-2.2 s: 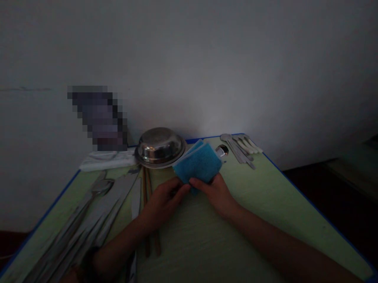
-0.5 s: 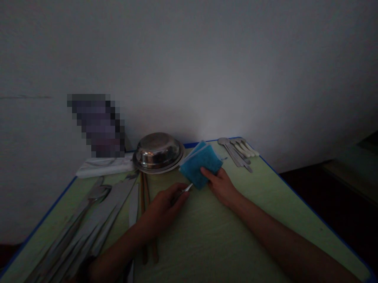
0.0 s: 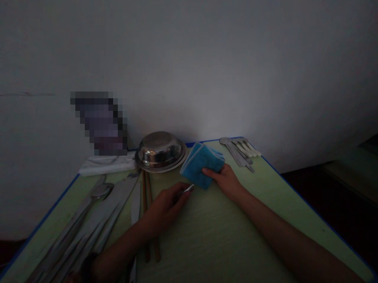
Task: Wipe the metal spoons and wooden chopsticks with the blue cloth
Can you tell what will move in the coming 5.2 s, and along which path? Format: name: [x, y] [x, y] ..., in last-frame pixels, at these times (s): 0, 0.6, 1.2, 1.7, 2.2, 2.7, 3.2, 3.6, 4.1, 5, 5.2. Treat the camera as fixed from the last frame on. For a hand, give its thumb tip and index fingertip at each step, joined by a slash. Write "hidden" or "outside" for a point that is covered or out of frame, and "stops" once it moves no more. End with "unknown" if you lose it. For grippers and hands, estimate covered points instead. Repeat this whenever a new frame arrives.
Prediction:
blue cloth: [202, 164] [204, 166] [208, 163] [206, 165] [206, 165] [213, 157] [205, 159] [202, 164] [206, 169] [209, 161] [211, 161]
metal spoon: [191, 187] [192, 188] [194, 183] [193, 186] [191, 187] [190, 174] [190, 180] [190, 182] [193, 186] [196, 183] [197, 184]
left hand: [190, 194]/[194, 193] [191, 194]/[196, 193] [188, 192]/[194, 186] [189, 193]/[193, 186] [187, 192]/[192, 186] [182, 187]/[187, 185] [185, 191]/[191, 188] [186, 191]/[192, 187] [189, 194]/[195, 191] stops
right hand: [204, 171]/[203, 163] [206, 170]/[203, 162] [214, 158]/[208, 157] [205, 171]/[203, 163] [205, 172]/[203, 163] [215, 158]/[214, 153] [213, 163]/[213, 156] [211, 160]/[209, 158] [210, 161]/[209, 158] [206, 169]/[206, 160] [207, 167]/[207, 159]

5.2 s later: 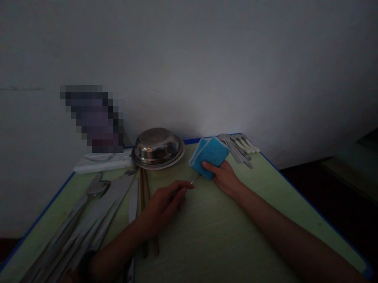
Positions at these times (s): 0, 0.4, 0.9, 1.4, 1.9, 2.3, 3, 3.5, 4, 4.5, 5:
left hand: [185, 190]/[193, 188] [185, 190]/[193, 189] [184, 188]/[191, 186] [184, 189]/[191, 187] [185, 197]/[198, 196] [188, 203]/[200, 208] [190, 194]/[194, 192] [188, 195]/[195, 184] [188, 194]/[194, 181] [189, 196]/[195, 185] [187, 197]/[195, 186]
right hand: [204, 163]/[205, 155] [207, 157]/[204, 155] [201, 169]/[200, 157] [203, 165]/[198, 162] [209, 156]/[206, 154] [207, 158]/[203, 155] [204, 163]/[200, 159] [207, 160]/[200, 158] [208, 157]/[204, 156] [201, 169]/[198, 162] [200, 171]/[197, 165]

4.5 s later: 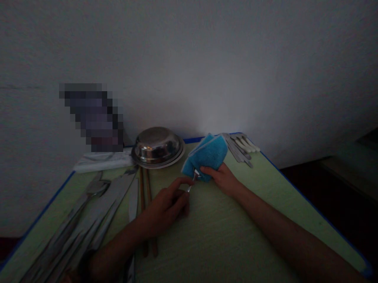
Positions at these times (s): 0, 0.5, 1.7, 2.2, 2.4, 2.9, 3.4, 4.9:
metal spoon: [193, 183] [192, 184] [192, 185] [191, 178] [191, 176] [190, 174] [195, 181] [196, 181]
left hand: [189, 195]/[195, 184] [187, 196]/[195, 185] [188, 196]/[195, 182] [183, 183]/[185, 183] [182, 185]/[184, 181] [181, 186]/[184, 179] [190, 192]/[192, 199] [189, 194]/[189, 200]
right hand: [201, 168]/[198, 161] [200, 170]/[198, 164] [200, 169]/[197, 163] [208, 161]/[205, 156] [213, 159]/[207, 157] [216, 152]/[206, 152] [204, 166]/[202, 158] [207, 156]/[205, 159]

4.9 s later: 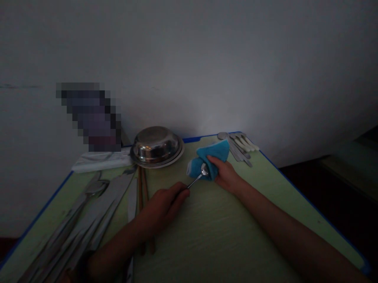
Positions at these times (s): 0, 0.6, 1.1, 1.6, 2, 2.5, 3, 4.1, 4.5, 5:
blue cloth: [210, 159] [205, 157] [210, 157] [211, 156] [209, 155] [204, 156] [203, 158] [202, 161] [207, 156] [200, 156]
metal spoon: [195, 181] [186, 178] [194, 175] [192, 174] [187, 177] [188, 180] [187, 183] [187, 183] [193, 180] [188, 181]
left hand: [187, 194]/[188, 199] [183, 185]/[185, 193] [186, 190]/[190, 189] [183, 184]/[184, 186] [185, 187]/[184, 187] [185, 188]/[186, 190] [186, 190]/[186, 191] [185, 189]/[186, 184] [185, 202]/[192, 199] [182, 195]/[187, 200]
right hand: [206, 156]/[204, 158] [198, 170]/[199, 158] [210, 153]/[205, 153] [215, 149]/[206, 153] [200, 166]/[198, 158] [205, 165]/[200, 157] [201, 166]/[200, 155] [202, 163]/[198, 160] [206, 156]/[203, 155] [200, 157]/[198, 160]

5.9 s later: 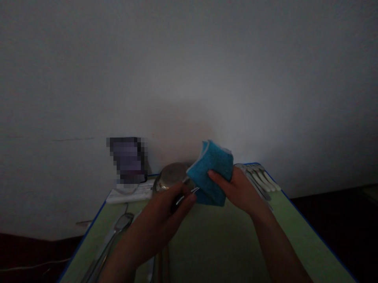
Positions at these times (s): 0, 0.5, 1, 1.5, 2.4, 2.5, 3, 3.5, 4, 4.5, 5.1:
blue cloth: [211, 173] [204, 189] [209, 210] [212, 188] [196, 191] [192, 200] [202, 183] [192, 203] [197, 207] [210, 200] [223, 218]
metal spoon: [192, 192] [178, 218] [179, 226] [186, 228] [162, 221] [157, 222] [165, 212] [162, 212] [172, 211] [176, 219] [184, 230]
left hand: [194, 199]/[189, 207] [175, 223]/[172, 215] [178, 235]/[172, 228] [171, 239]/[173, 241] [159, 228]/[164, 221] [152, 234]/[159, 229] [154, 225]/[159, 216] [165, 218]/[167, 212] [164, 220]/[167, 219] [180, 235]/[183, 216] [177, 247]/[171, 258]
right hand: [210, 173]/[215, 182] [205, 191]/[203, 188] [205, 228]/[200, 210] [215, 204]/[216, 165] [214, 188]/[206, 175] [202, 204]/[195, 180] [216, 176]/[209, 168] [194, 199]/[192, 179] [197, 194]/[196, 193] [211, 188]/[209, 187] [228, 214]/[222, 213]

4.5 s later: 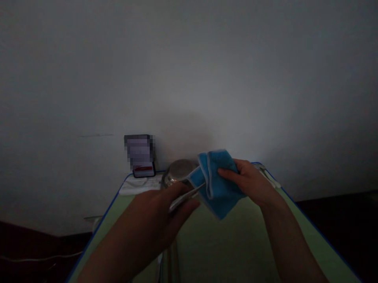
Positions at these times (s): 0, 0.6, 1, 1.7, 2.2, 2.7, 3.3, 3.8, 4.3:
blue cloth: [217, 182] [229, 192] [227, 167] [220, 165] [229, 162] [228, 163] [211, 161] stops
metal spoon: [191, 193] [198, 199] [196, 190] [190, 183] [191, 175] [200, 172] [205, 195] [203, 188] [199, 191]
left hand: [196, 202]/[196, 192] [194, 208]/[188, 220] [192, 197]/[193, 199] [192, 190]/[188, 194] [189, 184]/[183, 193] [200, 183]/[197, 188] [207, 202]/[207, 209] [203, 195]/[204, 198] [208, 196]/[203, 198]
right hand: [219, 171]/[216, 172] [233, 188]/[228, 189] [230, 156]/[225, 156] [231, 157]/[227, 150] [243, 147]/[228, 144] [235, 144]/[219, 147] [223, 152]/[212, 153] [216, 157]/[212, 155] [219, 157]/[211, 156]

